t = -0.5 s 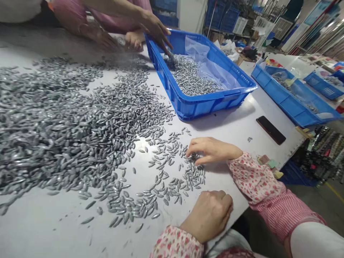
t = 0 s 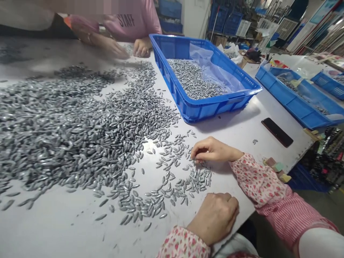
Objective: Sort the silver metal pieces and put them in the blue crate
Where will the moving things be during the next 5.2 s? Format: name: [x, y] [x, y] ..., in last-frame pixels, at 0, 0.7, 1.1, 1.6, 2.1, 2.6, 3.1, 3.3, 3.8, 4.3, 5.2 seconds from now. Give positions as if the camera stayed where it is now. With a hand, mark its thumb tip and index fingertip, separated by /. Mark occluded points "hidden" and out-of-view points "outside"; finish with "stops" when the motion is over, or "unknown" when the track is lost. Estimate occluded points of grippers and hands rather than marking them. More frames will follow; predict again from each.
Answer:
small bunch of silver metal pieces: hidden [150, 127] [161, 144] [196, 139] hidden hidden hidden hidden hidden hidden hidden
small bunch of silver metal pieces: hidden hidden hidden hidden hidden hidden hidden hidden [163, 171] [186, 145] hidden
left hand: [237, 210]/[233, 211] [236, 214]/[229, 217] [237, 212]/[233, 211] [236, 208]/[233, 210] [235, 208]/[233, 211] [234, 209]/[233, 211] [219, 192]/[223, 194] [226, 193]/[231, 195] [234, 205]/[232, 209] [231, 205]/[230, 208] [234, 206]/[232, 211]
right hand: [196, 158]/[192, 160] [148, 141]/[146, 122] [157, 146]/[155, 144] [195, 141]/[187, 133] [206, 144]/[193, 145] [212, 152]/[198, 152] [217, 155]/[214, 153] [208, 159]/[203, 156] [170, 174]/[165, 175] [193, 141]/[188, 144] [201, 159]/[184, 151]

